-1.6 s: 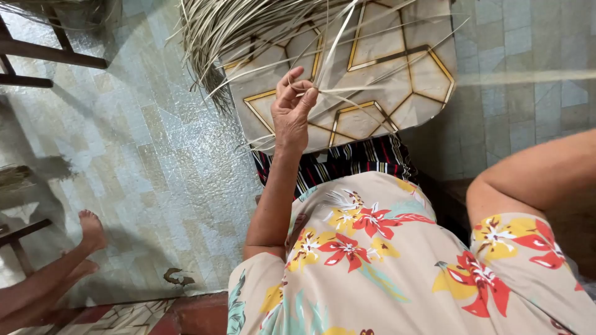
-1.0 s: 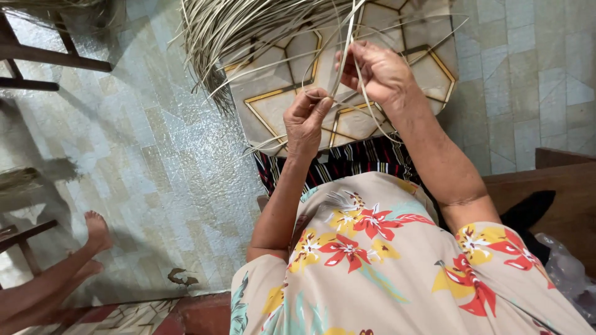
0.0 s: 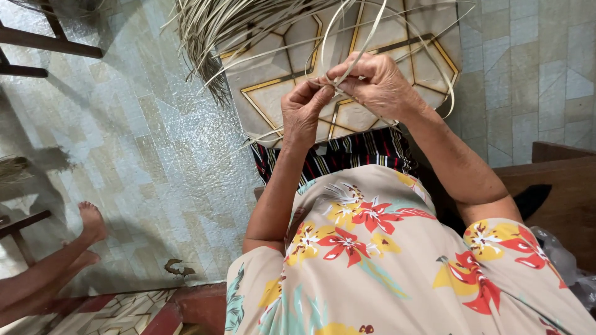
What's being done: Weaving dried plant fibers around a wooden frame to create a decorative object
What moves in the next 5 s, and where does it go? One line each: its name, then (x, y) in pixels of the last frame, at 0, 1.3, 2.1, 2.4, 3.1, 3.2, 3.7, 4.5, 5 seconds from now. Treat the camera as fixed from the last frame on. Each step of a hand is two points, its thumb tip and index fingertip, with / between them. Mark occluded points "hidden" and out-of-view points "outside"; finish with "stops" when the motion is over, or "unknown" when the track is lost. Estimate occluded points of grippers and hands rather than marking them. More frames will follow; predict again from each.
left hand: (331, 90)/(331, 85) (330, 87)/(325, 93) (333, 89)/(330, 93) (326, 79)/(323, 83) (334, 80)/(328, 86) (331, 79)/(327, 84) (341, 87)/(337, 91) (330, 81)/(327, 82) (329, 79)/(326, 80)
right hand: (336, 82)/(328, 74) (330, 118)/(322, 89) (310, 70)/(319, 16) (314, 80)/(324, 6) (333, 56)/outside (347, 56)/(366, 24) (319, 64)/(322, 69) (315, 109)/(317, 101) (319, 96)/(321, 101)

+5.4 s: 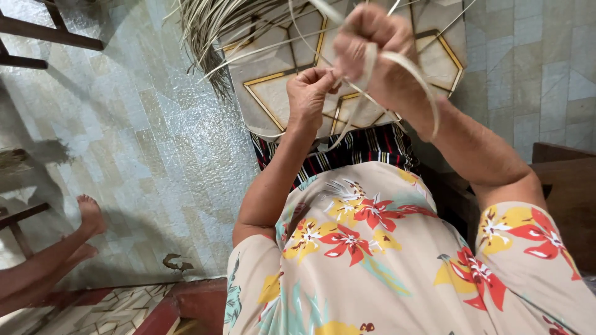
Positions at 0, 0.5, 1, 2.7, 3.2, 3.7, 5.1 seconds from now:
knotted bunch of dried fiber strands: (341, 79) (332, 89) (344, 91) (341, 93) (358, 111) (350, 117) (338, 132)
left hand: (339, 70)/(336, 75) (366, 119)/(331, 59) (346, 96)/(346, 84) (352, 98)/(349, 103) (358, 112)/(351, 117) (346, 123)/(345, 106) (330, 135)/(332, 133)
right hand: (339, 38)/(345, 52) outside/(394, 43) outside/(526, 12) outside (566, 64)/outside (352, 135)/(352, 101) (345, 125)/(351, 122)

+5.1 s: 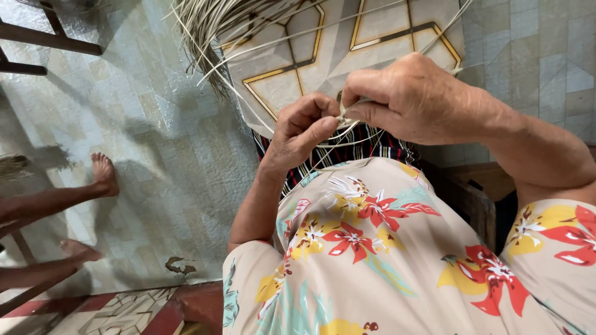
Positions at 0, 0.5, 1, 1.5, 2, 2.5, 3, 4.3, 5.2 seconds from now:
left hand: (334, 121)/(336, 120) (338, 129)/(339, 120) (331, 130)/(338, 115) (339, 130)/(341, 118) (340, 129)/(335, 108) (332, 128)/(328, 120) (335, 127)/(333, 126) (329, 125)/(330, 128) (331, 122)/(331, 124)
right hand: (348, 111)/(354, 108) (347, 126)/(355, 113) (366, 110)/(389, 123) (356, 106)/(381, 111) (373, 99)/(387, 113) (361, 111)/(378, 123) (354, 109)/(372, 120) (359, 112)/(366, 120) (366, 111)/(373, 116)

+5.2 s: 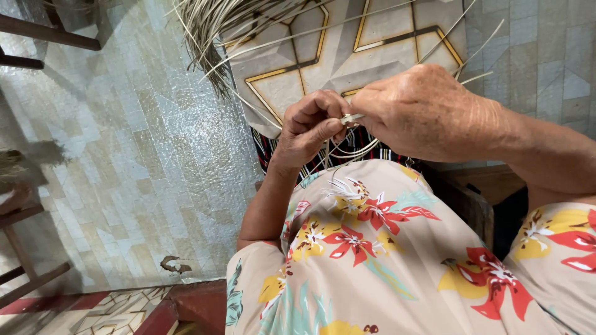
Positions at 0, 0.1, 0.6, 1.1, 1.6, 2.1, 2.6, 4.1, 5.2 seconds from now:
knotted bunch of dried fiber strands: (347, 119) (348, 118) (351, 114) (350, 119) (352, 114) (357, 116) (366, 109) (366, 86) (343, 72)
left hand: (338, 122)/(338, 124) (339, 121)/(336, 123) (345, 119)/(349, 97) (344, 122)/(347, 125) (350, 121)/(349, 114) (354, 116)/(358, 106) (317, 114)/(321, 106) outside (346, 76)/(348, 67)
right hand: (372, 112)/(379, 117) (371, 111)/(377, 116) (363, 109)/(385, 108) (359, 128)/(352, 92) (356, 125)/(352, 103) (354, 112)/(366, 135) (406, 110)/(405, 111) (396, 103)/(399, 114) outside/(588, 279)

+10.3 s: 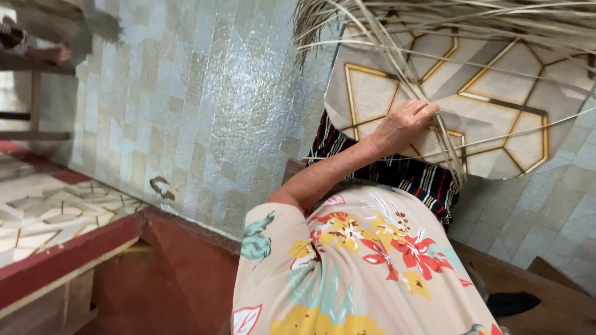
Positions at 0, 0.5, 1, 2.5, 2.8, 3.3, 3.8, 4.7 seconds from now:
knotted bunch of dried fiber strands: (430, 109) (432, 108) (435, 115) (451, 122) (451, 122) (451, 122) (451, 122) (437, 131)
left hand: (432, 115)/(440, 103) (433, 115)/(443, 104) (430, 120)/(436, 106) (463, 154)/(466, 145) (429, 128)/(430, 121) (387, 127)/(388, 122) (436, 135)/(439, 129) (433, 117)/(430, 128)

